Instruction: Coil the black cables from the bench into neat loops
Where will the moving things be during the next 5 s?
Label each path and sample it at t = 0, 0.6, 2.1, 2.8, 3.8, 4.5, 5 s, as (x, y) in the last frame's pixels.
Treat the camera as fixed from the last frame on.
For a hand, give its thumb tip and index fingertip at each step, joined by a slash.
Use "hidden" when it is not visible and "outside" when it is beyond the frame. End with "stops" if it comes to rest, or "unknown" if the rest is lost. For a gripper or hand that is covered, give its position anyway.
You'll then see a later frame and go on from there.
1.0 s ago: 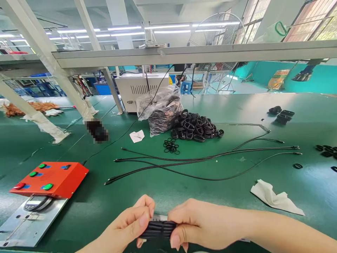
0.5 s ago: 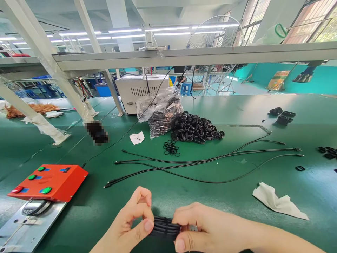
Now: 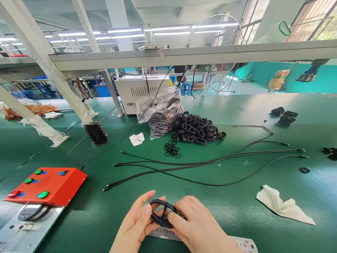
coiled black cable: (163, 213) (161, 208) (163, 216) (159, 213) (156, 212) (161, 201) (160, 200)
left hand: (151, 200)/(156, 193) (148, 201)/(151, 191) (172, 228)/(165, 194) (160, 209)/(159, 192) (157, 199)/(155, 191) (153, 195)/(148, 199) (149, 194)/(157, 190)
right hand: (174, 216)/(172, 220) (172, 223)/(170, 216) (166, 206)/(167, 216) (158, 233)/(170, 231) (163, 222)/(168, 229) (171, 201)/(166, 191) (171, 208)/(164, 181)

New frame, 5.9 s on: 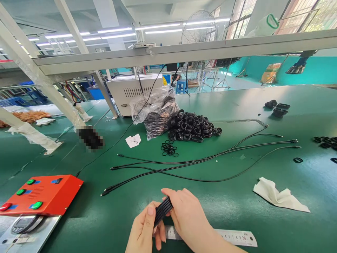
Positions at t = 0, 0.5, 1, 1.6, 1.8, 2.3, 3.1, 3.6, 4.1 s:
coiled black cable: (162, 210) (161, 215) (170, 220) (165, 224) (165, 226) (162, 215) (161, 222) (164, 219) (165, 220)
left hand: (154, 201)/(165, 215) (153, 199)/(162, 213) (166, 210)/(173, 208) (162, 221)/(167, 196) (163, 227)/(167, 198) (159, 205)/(162, 193) (162, 208)/(164, 197) (175, 237)/(167, 198) (177, 236)/(166, 203)
right hand: (174, 202)/(163, 193) (174, 209)/(164, 207) (175, 201)/(161, 183) outside/(160, 196) outside/(158, 202) (170, 249)/(165, 223) (169, 230)/(165, 234) (172, 219)/(169, 221) (175, 216)/(178, 223)

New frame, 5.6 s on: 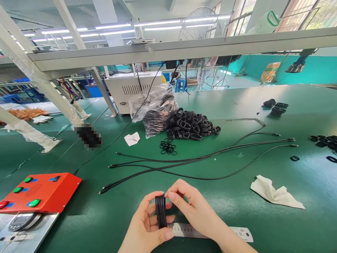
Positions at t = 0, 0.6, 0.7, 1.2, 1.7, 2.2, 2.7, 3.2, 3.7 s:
coiled black cable: (161, 212) (163, 209) (161, 207) (162, 209) (161, 215) (157, 221) (158, 212) (158, 207) (158, 208)
left hand: (172, 229)/(161, 193) (168, 218)/(158, 190) (167, 217)/(157, 186) (169, 221)/(163, 193) (168, 228)/(163, 197) (161, 233)/(157, 200) (169, 219)/(163, 199) (166, 216)/(158, 188) (169, 215)/(160, 191)
right hand: (169, 198)/(166, 202) (173, 197)/(161, 186) (172, 195)/(168, 189) (160, 210)/(174, 212) (168, 221)/(171, 222) (168, 201)/(169, 199) (156, 243)/(150, 197) (162, 220)/(163, 179) (162, 204)/(166, 216)

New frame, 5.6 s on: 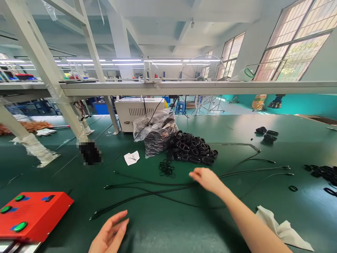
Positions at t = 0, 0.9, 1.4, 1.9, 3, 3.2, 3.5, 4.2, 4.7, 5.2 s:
long black cable: (205, 207) (219, 168) (211, 181) (222, 223) (179, 203) (188, 207) (200, 227) outside (141, 248) outside
left hand: (124, 216)/(123, 208) (162, 210)/(173, 212) (172, 248)/(187, 230) (143, 216)/(150, 188) (130, 220)/(142, 198) (126, 216)/(137, 196) (135, 219)/(140, 199) outside/(170, 249) outside (153, 252)/outside
right hand: (191, 175)/(195, 178) (159, 198)/(166, 200) (161, 183)/(165, 189) (155, 226)/(157, 241) (140, 229)/(137, 240) (147, 244)/(148, 251) outside (149, 239)/(141, 238) (140, 252)/outside (147, 244)/(149, 240)

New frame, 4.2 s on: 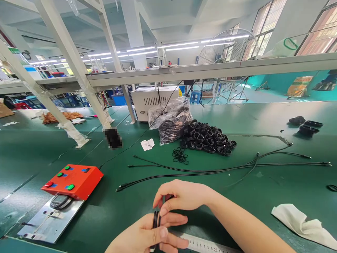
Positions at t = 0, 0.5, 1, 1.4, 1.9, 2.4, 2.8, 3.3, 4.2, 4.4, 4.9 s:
long black cable: (157, 219) (157, 216) (155, 221) (149, 220) (143, 203) (150, 225) (136, 209) (146, 214) (139, 203) (141, 202) (158, 223)
left hand: (171, 228)/(182, 219) (174, 224)/(184, 235) (167, 219)/(179, 229) (161, 199)/(174, 212) (148, 187)/(153, 176) (158, 199)/(173, 203) (140, 193)/(145, 176) (153, 196)/(160, 187) (136, 188)/(139, 175) (150, 191)/(149, 177) (166, 218)/(178, 222)
right hand: (164, 209)/(157, 207) (156, 217)/(156, 225) (162, 212)/(164, 210) (160, 193)/(161, 201) (181, 233)/(174, 232) (156, 193)/(157, 194) (171, 218)/(162, 208) (167, 195)/(170, 203) (181, 220)/(186, 226) (185, 228)/(191, 235) (158, 188)/(168, 183)

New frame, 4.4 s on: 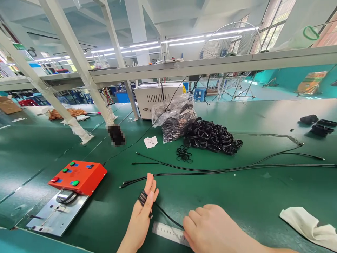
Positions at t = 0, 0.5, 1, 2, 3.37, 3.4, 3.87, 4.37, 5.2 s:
long black cable: (144, 200) (162, 221) (142, 215) (191, 203) (202, 173) (203, 169) (203, 189) (211, 190) (205, 194)
left hand: (153, 189)/(152, 174) (170, 216)/(182, 220) (149, 200)/(157, 188) (169, 195)/(173, 184) (184, 225)/(201, 212) (185, 225)/(202, 214) (161, 200)/(169, 178) (152, 193)/(161, 179) (144, 189)/(155, 176)
right hand: (189, 226)/(195, 234) (162, 186)/(172, 181) (158, 211)/(157, 235) (192, 168)/(181, 163) (166, 204)/(171, 199) (166, 204)/(171, 198) (166, 205)/(166, 211) (161, 217)/(162, 220) (160, 212)/(160, 215)

